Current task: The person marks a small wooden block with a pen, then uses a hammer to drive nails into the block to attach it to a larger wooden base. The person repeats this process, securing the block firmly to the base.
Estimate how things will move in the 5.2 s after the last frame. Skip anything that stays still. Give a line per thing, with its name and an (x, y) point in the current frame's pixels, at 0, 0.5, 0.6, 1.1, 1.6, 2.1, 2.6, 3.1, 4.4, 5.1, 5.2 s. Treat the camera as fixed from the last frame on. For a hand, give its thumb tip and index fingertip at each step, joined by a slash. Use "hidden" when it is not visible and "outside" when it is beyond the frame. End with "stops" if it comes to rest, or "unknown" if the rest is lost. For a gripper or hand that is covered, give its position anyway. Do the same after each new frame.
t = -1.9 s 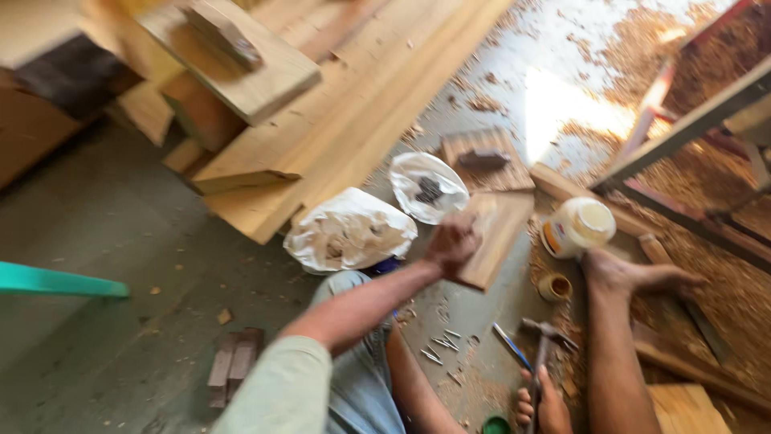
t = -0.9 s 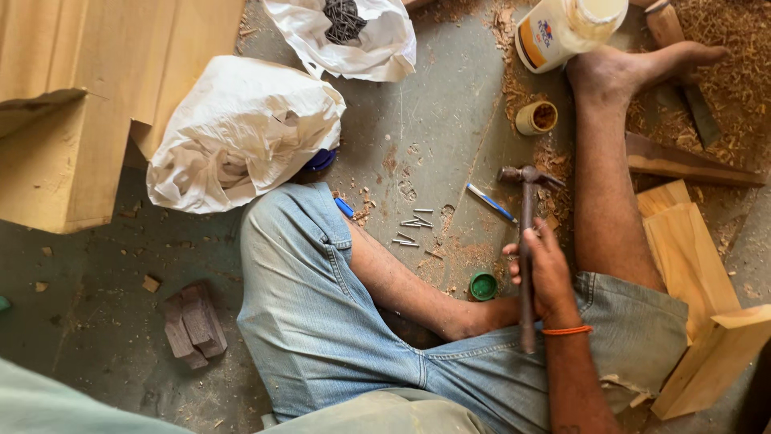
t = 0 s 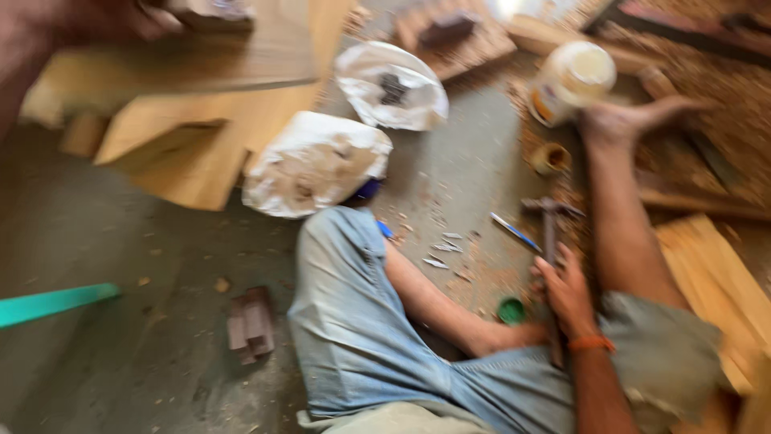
claw hammer: (551, 259) (539, 258) (536, 258) (559, 253) (524, 203) (524, 203) (524, 203) (524, 203) (444, 183) (440, 168) (441, 165)
pale wooden base with handle block: (193, 42) (471, 158) (466, 153) (476, 133) stops
large white plastic bag of nails: (316, 165) (316, 165) (316, 165) (320, 143) (305, 139) (304, 136) (310, 135) (303, 148) (326, 155) stops
left hand: (253, 124)/(200, 121) (485, 147)/(475, 134) (486, 140)/(472, 128) (335, 148)/(334, 145) (304, 115)/(310, 100) (325, 174)/(318, 165) (324, 152)/(320, 138) (311, 160)/(318, 171) (402, 161)/(401, 159) (402, 158)/(404, 165) (403, 158)/(405, 166)
right hand: (540, 263)/(556, 245) (527, 260)/(548, 241) (526, 261)/(548, 241) (543, 258)/(569, 237) (343, 152)/(338, 147) (336, 132)/(336, 114) (338, 140)/(339, 131) (487, 215)/(487, 215) (448, 208)/(450, 178) (446, 196)/(442, 168) (444, 194)/(441, 165)

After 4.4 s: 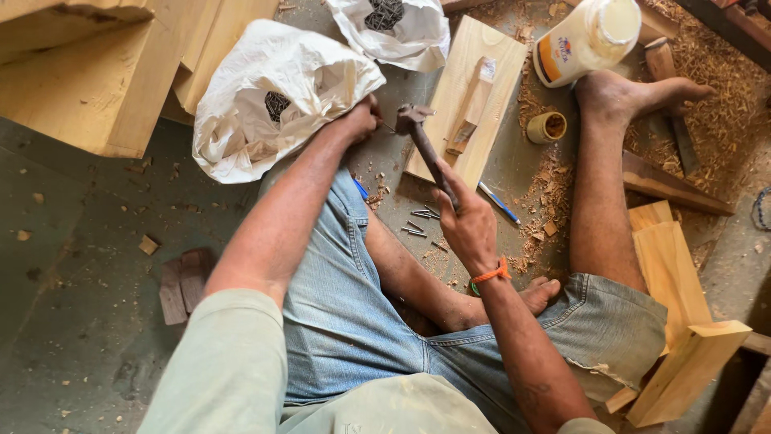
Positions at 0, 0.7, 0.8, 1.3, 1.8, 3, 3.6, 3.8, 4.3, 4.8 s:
claw hammer: (434, 160) (428, 140) (432, 136) (425, 134) (435, 131) (430, 130) (423, 136) (426, 131) (420, 140) (432, 129)
left hand: (373, 119)/(371, 115) (374, 115)/(375, 124) (374, 115)/(375, 125) (375, 111)/(375, 119) (373, 115)/(374, 94) (392, 117)/(387, 83) (379, 117)/(372, 83) (382, 103)/(372, 85) (374, 120)/(365, 94) (378, 124)/(368, 89)
right hand: (438, 193)/(446, 157) (435, 176)/(436, 142) (434, 173)/(437, 139) (435, 169)/(436, 136) (433, 159)/(438, 126) (429, 166)/(432, 132) (428, 170)/(430, 138) (429, 167)/(432, 133) (430, 173)/(432, 141) (430, 164)/(434, 131)

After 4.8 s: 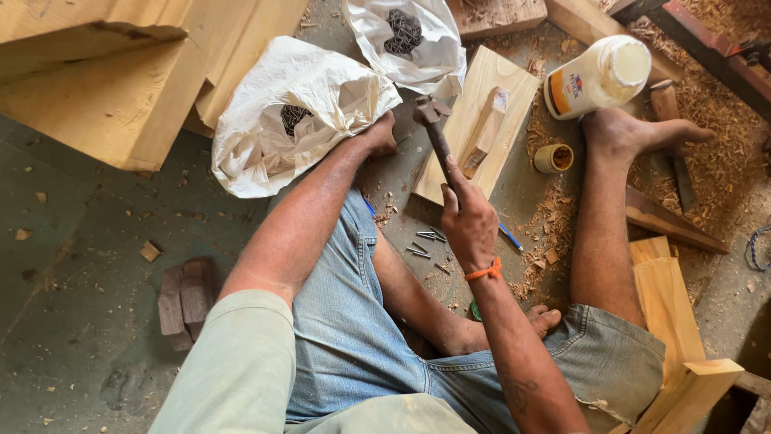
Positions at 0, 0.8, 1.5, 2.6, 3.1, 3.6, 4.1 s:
claw hammer: (445, 157) (440, 165) (442, 160) (437, 160) (440, 161) (441, 166) (447, 182)
left hand: (387, 145)/(380, 111) (398, 154)/(388, 126) (398, 150)/(390, 131) (397, 145)/(393, 117) (398, 144)/(393, 130) (395, 150)/(389, 141) (393, 158)/(392, 151)
right hand: (442, 190)/(448, 159) (442, 198)/(448, 169) (443, 194)/(446, 164) (443, 194)/(444, 163) (440, 194)/(443, 163) (442, 197)/(445, 165) (446, 210)/(466, 173)

